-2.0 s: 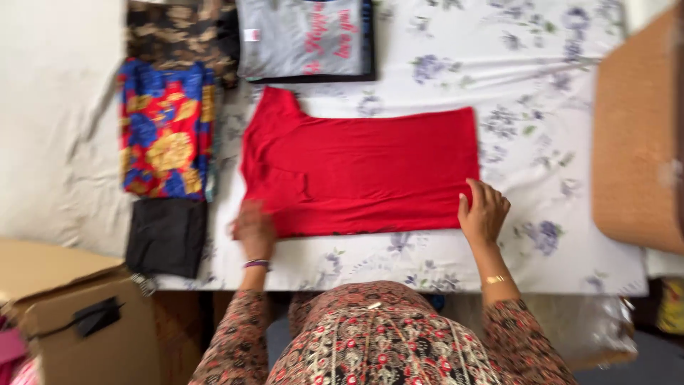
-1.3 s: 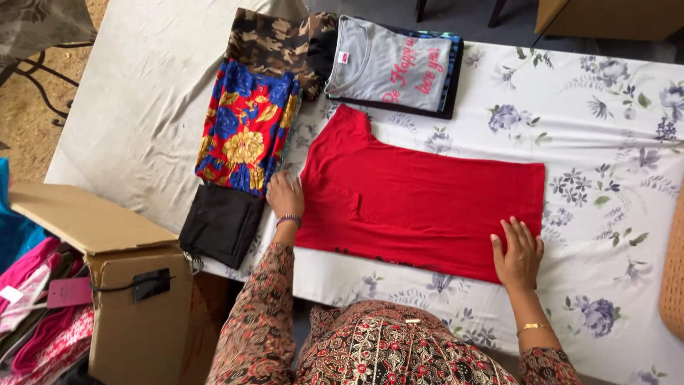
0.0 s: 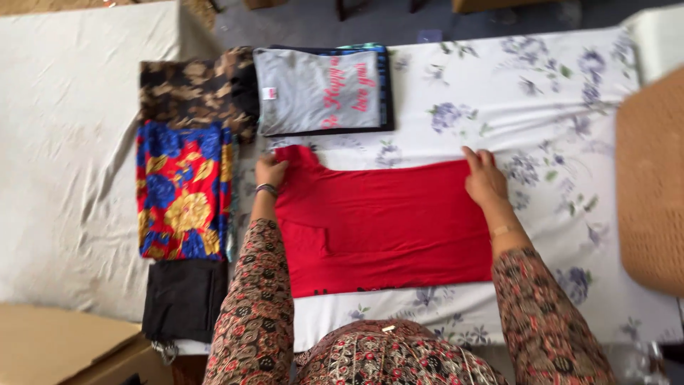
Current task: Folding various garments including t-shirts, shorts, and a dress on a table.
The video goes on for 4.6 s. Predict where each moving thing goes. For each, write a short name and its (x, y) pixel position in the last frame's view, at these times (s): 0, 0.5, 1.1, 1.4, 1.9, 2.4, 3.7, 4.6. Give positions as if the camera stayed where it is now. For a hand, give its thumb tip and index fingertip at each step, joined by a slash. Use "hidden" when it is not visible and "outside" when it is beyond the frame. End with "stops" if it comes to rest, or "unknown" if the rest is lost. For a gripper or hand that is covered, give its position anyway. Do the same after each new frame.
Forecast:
red printed t-shirt: (383, 227) (386, 248) (377, 259) (388, 254) (359, 263) (308, 264) (309, 267) (360, 274)
left hand: (283, 159)/(275, 153) (268, 238)/(269, 230) (300, 239)/(285, 218) (329, 239)/(312, 217) (344, 238)/(342, 213) (272, 250)/(280, 238) (299, 311)/(282, 272) (321, 274)/(310, 244)
right hand: (473, 176)/(467, 147) (497, 228)/(499, 224) (438, 236)/(454, 211) (492, 236)/(511, 232) (436, 243)/(433, 223) (334, 268)/(335, 235) (366, 280)/(359, 272) (403, 265)/(404, 228)

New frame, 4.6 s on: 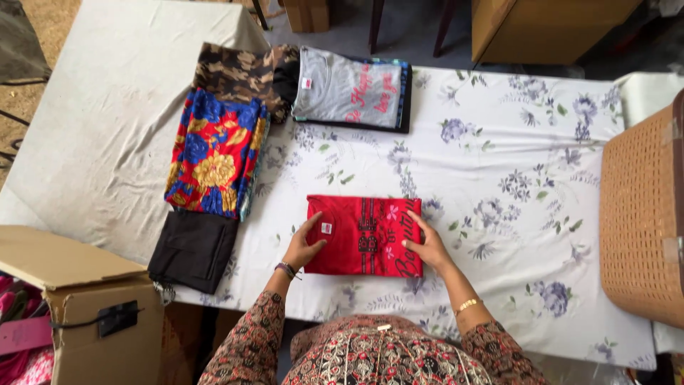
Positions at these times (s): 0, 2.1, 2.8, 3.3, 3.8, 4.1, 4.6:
red printed t-shirt: (363, 236) (354, 79) stops
pink t-shirt with tag: outside outside (12, 288) outside (129, 290) (300, 297) (348, 263)
left hand: (325, 240)/(321, 210) (259, 285)/(250, 271) outside outside (218, 256)/(229, 258) (287, 279)/(280, 262) (304, 153)/(324, 122)

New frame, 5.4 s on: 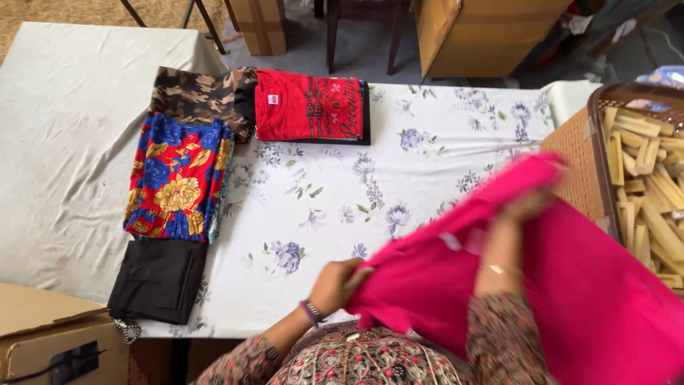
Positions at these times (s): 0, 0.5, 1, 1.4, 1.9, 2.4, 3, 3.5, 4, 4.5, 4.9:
pink t-shirt with tag: (518, 273) (339, 246) (352, 243) (374, 244) (360, 223) (353, 224) (358, 218) (365, 222) (355, 248) (359, 244) (348, 246)
left hand: (370, 269)/(363, 277) (231, 289)/(231, 302) (269, 198)/(264, 189) (303, 174)/(300, 170) (254, 141)/(252, 142) (266, 155)/(245, 138) (252, 279)/(242, 279) (243, 274)/(244, 273) (228, 272)/(225, 264) (250, 201)/(246, 202) (267, 248)/(265, 224)
right hand: (548, 176)/(563, 167) (299, 191)/(300, 167) (424, 212)/(431, 197) (446, 196)/(449, 195) (453, 160)/(455, 159) (427, 170)/(434, 156) (440, 290)/(459, 288) (468, 301)/(480, 303) (447, 312)/(456, 303) (424, 289)/(436, 274) (415, 294)/(425, 275)

